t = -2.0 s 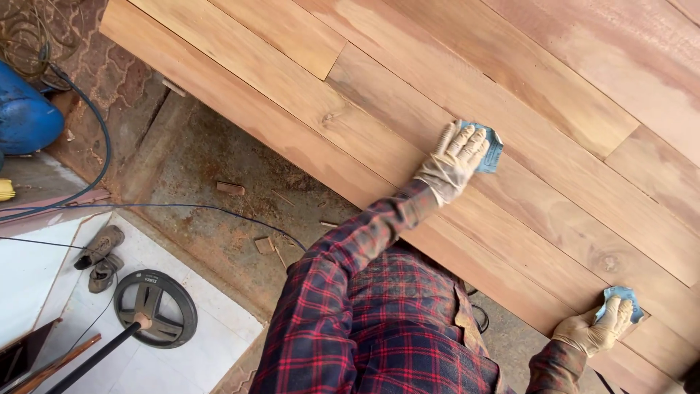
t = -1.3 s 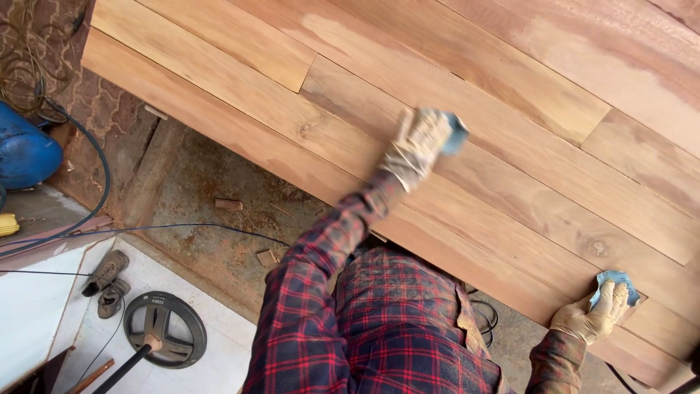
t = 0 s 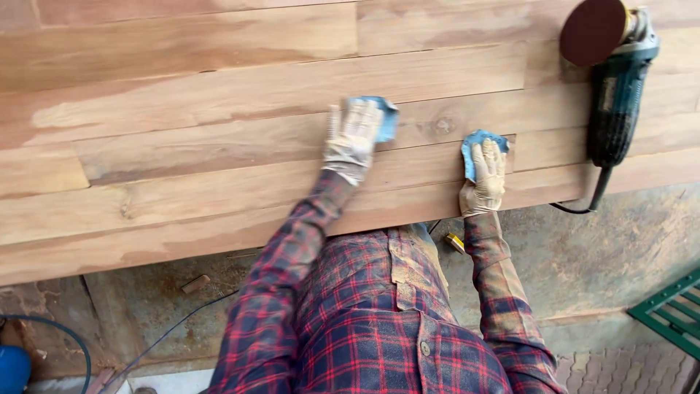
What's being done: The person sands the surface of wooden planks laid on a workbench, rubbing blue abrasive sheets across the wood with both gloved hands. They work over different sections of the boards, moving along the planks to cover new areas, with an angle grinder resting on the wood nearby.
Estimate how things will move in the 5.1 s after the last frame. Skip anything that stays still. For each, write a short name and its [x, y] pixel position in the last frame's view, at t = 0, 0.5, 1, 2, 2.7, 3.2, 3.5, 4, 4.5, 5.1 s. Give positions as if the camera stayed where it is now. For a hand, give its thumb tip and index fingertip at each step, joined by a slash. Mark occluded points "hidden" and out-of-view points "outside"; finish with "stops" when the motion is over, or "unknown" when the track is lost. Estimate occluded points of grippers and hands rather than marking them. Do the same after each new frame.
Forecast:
blue sandpaper sheet: [373, 118] [490, 104] [345, 78] [534, 128] [540, 130] [543, 126] [543, 126] [550, 127] [554, 124] [557, 116]
blue sandpaper sheet: [485, 153] [511, 170] [555, 173] [674, 96] outside [662, 85] [690, 89] outside [661, 122] [695, 153]
left hand: [364, 133]/[372, 107] [478, 118]/[492, 92] [368, 93]/[360, 68] [530, 148]/[551, 123] [536, 149]/[558, 125] [535, 148]/[560, 124] [537, 145]/[561, 121] [544, 146]/[567, 122] [549, 141]/[568, 118] [553, 135]/[568, 114]
right hand: [480, 167]/[480, 145] [506, 180]/[511, 160] [534, 182]/[546, 159] [651, 115]/[662, 89] [664, 93]/[682, 63] [665, 100]/[676, 71] [691, 101]/outside [675, 104]/[698, 77] [663, 131]/[676, 113] [677, 162]/[696, 147]

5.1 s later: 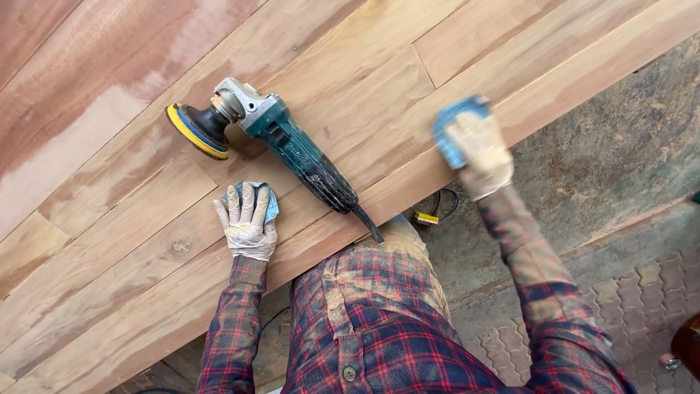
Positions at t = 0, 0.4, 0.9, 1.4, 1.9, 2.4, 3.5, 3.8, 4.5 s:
blue sandpaper sheet: [252, 202] [252, 200] [250, 195] [245, 195] [245, 194] [239, 193] [377, 157] stops
blue sandpaper sheet: [462, 129] [445, 157] [457, 148] [422, 132] [380, 175] [365, 200] [596, 66] [684, 8] outside
left hand: [273, 211]/[267, 189] [268, 207]/[264, 186] [264, 206]/[262, 182] [259, 206]/[256, 181] [260, 205]/[256, 182] [253, 205]/[247, 181] [387, 171]/[384, 143] stops
right hand: [455, 145]/[446, 129] [450, 171]/[441, 151] [460, 156]/[449, 140] [431, 143]/[414, 122] [388, 187]/[375, 166] [373, 208]/[364, 187] [584, 90]/[598, 56] [646, 34]/[645, 13] outside

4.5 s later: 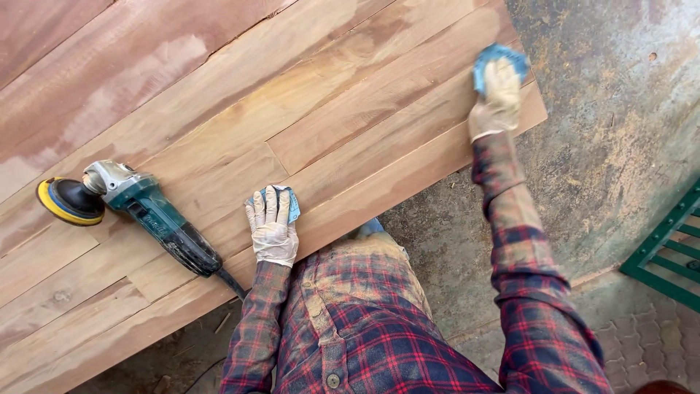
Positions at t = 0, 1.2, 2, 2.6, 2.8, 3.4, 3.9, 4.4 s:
blue sandpaper sheet: [277, 205] [272, 211] [270, 213] [270, 211] [270, 215] [267, 214] [266, 218] [257, 241]
blue sandpaper sheet: [500, 69] [478, 60] [322, 96] [322, 108] outside [388, 62] [325, 80] [321, 75]
left hand: [289, 220]/[283, 191] [288, 223]/[279, 195] [287, 225]/[278, 198] [286, 225]/[277, 196] [286, 226]/[277, 197] [287, 224]/[275, 197] [282, 229]/[271, 201] [271, 252]/[259, 227]
right hand: [473, 96]/[469, 72] [458, 86]/[460, 72] [339, 108]/[312, 85] [350, 117]/[317, 102] [434, 22]/[428, 3] [403, 79]/[388, 55] [338, 106]/[315, 86] [329, 96]/[301, 80]

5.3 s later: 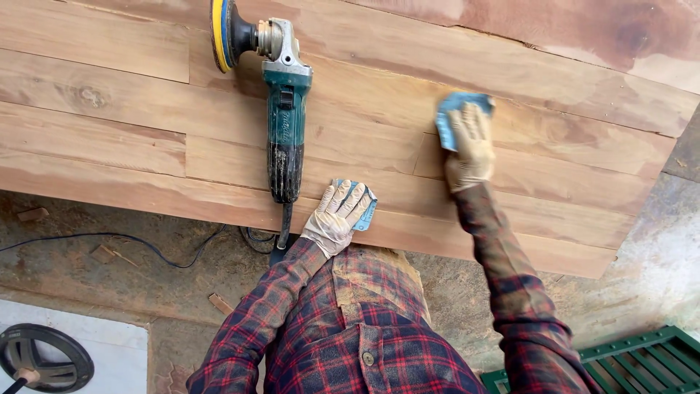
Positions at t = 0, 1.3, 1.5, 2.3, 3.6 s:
blue sandpaper sheet: [353, 204] [347, 207] [349, 204] [431, 120] [357, 89]
blue sandpaper sheet: [464, 118] [569, 136] [368, 115] [596, 232] [598, 232]
left hand: [353, 222]/[367, 195] [352, 221]/[365, 194] [354, 221]/[367, 194] [422, 133]/[440, 106] [375, 108]/[366, 73]
right hand: [461, 147]/[448, 111] [548, 145]/[556, 124] [391, 144]/[370, 110] [578, 233]/[590, 222] [576, 232]/[589, 222]

